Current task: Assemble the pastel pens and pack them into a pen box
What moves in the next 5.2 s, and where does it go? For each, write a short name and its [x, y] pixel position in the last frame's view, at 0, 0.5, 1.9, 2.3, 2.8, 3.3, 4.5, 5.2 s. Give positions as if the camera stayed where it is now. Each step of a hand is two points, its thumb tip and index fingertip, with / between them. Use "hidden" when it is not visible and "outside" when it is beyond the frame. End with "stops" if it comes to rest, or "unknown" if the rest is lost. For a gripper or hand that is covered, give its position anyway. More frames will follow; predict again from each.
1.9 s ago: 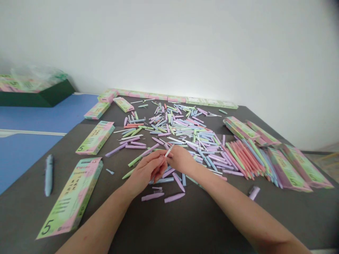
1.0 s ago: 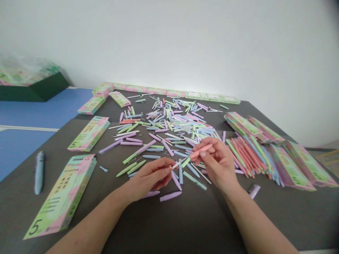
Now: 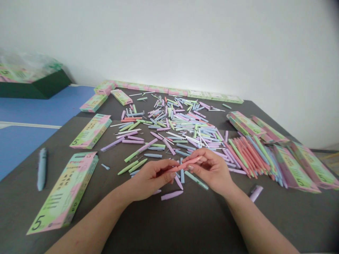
pink pen front section with refill: [172, 170] [172, 169] [170, 171] [170, 171] [170, 171] [170, 171] [170, 166] [171, 156]
pink pen rear barrel: [191, 162] [190, 163] [186, 167] [188, 165] [186, 166] [184, 167] [187, 162] [188, 155]
left hand: [177, 175]/[182, 169] [175, 176]/[182, 167] [174, 175]/[182, 168] [172, 175]/[181, 168] [173, 175]/[182, 168] [173, 175]/[176, 170] [171, 169]/[175, 166] [164, 154]/[166, 158]
right hand: [188, 167]/[190, 161] [187, 168]/[190, 163] [189, 166]/[191, 172] [191, 169]/[188, 162] [189, 166]/[188, 169] [189, 166]/[191, 177] [190, 164]/[187, 160] [195, 156]/[195, 155]

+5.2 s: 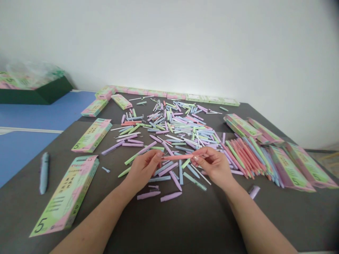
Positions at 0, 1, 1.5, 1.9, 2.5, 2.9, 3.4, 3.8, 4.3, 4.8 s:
pink pen front section with refill: [169, 158] [162, 156] [161, 155] [164, 155] [167, 156] [182, 146] [242, 147] [238, 147] hidden hidden
pink pen rear barrel: [186, 157] [178, 163] [177, 163] [181, 158] [182, 158] [194, 151] hidden hidden hidden hidden
light blue pen barrel: hidden hidden hidden hidden hidden hidden hidden hidden [199, 150] [192, 152]
left hand: [163, 156]/[165, 160] [156, 149]/[156, 146] [155, 149]/[156, 145] [159, 151]/[158, 150] [163, 153]/[161, 150] [161, 152]/[157, 143] [156, 153]/[155, 147] [156, 154]/[156, 148] [157, 154]/[156, 149] [158, 157]/[158, 150]
right hand: [193, 158]/[193, 157] [183, 168]/[182, 165] [182, 169]/[181, 166] [188, 160]/[187, 160] [187, 160]/[185, 159] [197, 153]/[196, 153] [240, 151]/[244, 156] [236, 148]/[245, 154] [206, 155]/[205, 156] [196, 157]/[197, 158]

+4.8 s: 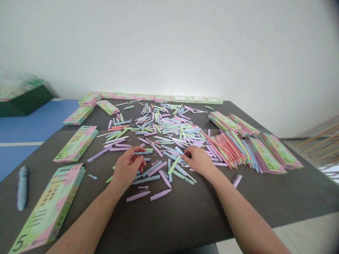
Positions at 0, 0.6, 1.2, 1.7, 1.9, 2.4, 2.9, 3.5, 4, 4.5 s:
light blue pen barrel: [180, 151] [171, 157] [164, 159] [165, 159] [164, 160] [163, 162] [159, 162] [150, 159] [142, 162] [145, 153]
left hand: [145, 158]/[146, 152] [160, 166]/[160, 152] [156, 163]/[159, 159] [158, 164]/[160, 160] [157, 164]/[161, 158] [154, 163]/[159, 159] [152, 160]/[153, 156] [144, 155]/[144, 153] [137, 152]/[140, 148] [144, 154]/[148, 149]
right hand: [184, 155]/[186, 156] [179, 158]/[174, 156] [182, 156]/[176, 154] [179, 156]/[174, 156] [176, 159]/[173, 157] [172, 163]/[169, 164] [169, 170]/[164, 169] [168, 173]/[162, 170] [187, 143]/[183, 143] [183, 144]/[182, 145]

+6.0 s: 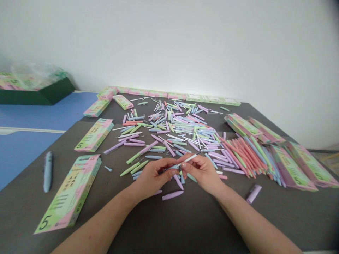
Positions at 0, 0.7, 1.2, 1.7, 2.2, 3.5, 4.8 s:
light blue pen barrel: [173, 168] [175, 170] [166, 181] [163, 168] [168, 167] [194, 154] [205, 155]
white ink refill: [189, 159] [187, 159] [184, 159] [194, 163] [184, 176] [213, 151] [223, 152]
left hand: [178, 172]/[182, 165] [182, 172]/[182, 174] [179, 167]/[181, 171] [164, 153]/[165, 152] [165, 156]/[169, 154] [177, 169]/[182, 163] [179, 166]/[180, 168]
right hand: [182, 165]/[178, 166] [186, 159]/[186, 162] [186, 155]/[184, 160] [192, 151]/[190, 160] [172, 182]/[167, 172] [207, 145]/[202, 145] [215, 142]/[210, 146]

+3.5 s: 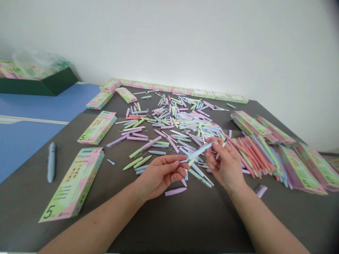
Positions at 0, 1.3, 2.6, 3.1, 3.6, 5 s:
light blue pen barrel: [200, 151] [211, 152] [198, 180] [198, 166] [196, 155] [188, 162]
white ink refill: [221, 149] [231, 150] [203, 160] [209, 154] [210, 158] [205, 160]
left hand: [182, 165]/[187, 159] [184, 162]/[184, 164] [185, 166]/[188, 158] [185, 168]/[188, 164] [184, 168]/[187, 165] [186, 169]/[179, 164]
right hand: [214, 142]/[208, 142] [223, 139]/[217, 143] [188, 159]/[187, 163] [199, 147]/[194, 150] [203, 143]/[200, 147] [195, 150]/[194, 154]

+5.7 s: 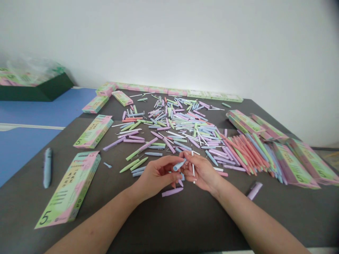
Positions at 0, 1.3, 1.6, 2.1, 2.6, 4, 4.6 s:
light blue pen barrel: [180, 165] [178, 169] [178, 168] [178, 169] [176, 170] [158, 150] [170, 165]
white ink refill: [193, 167] [193, 157] [191, 156] [189, 160] [187, 160] [167, 139] [179, 159]
left hand: [183, 176]/[184, 162] [180, 173]/[181, 174] [180, 173]/[184, 171] [180, 173]/[179, 177] [180, 172]/[185, 168] [163, 149]/[165, 154] [174, 164]/[176, 169]
right hand: [185, 154]/[181, 158] [194, 157]/[186, 160] [188, 160]/[180, 161] [197, 151]/[195, 154] [196, 150]/[194, 154] [180, 146]/[180, 147] [205, 144]/[204, 140]

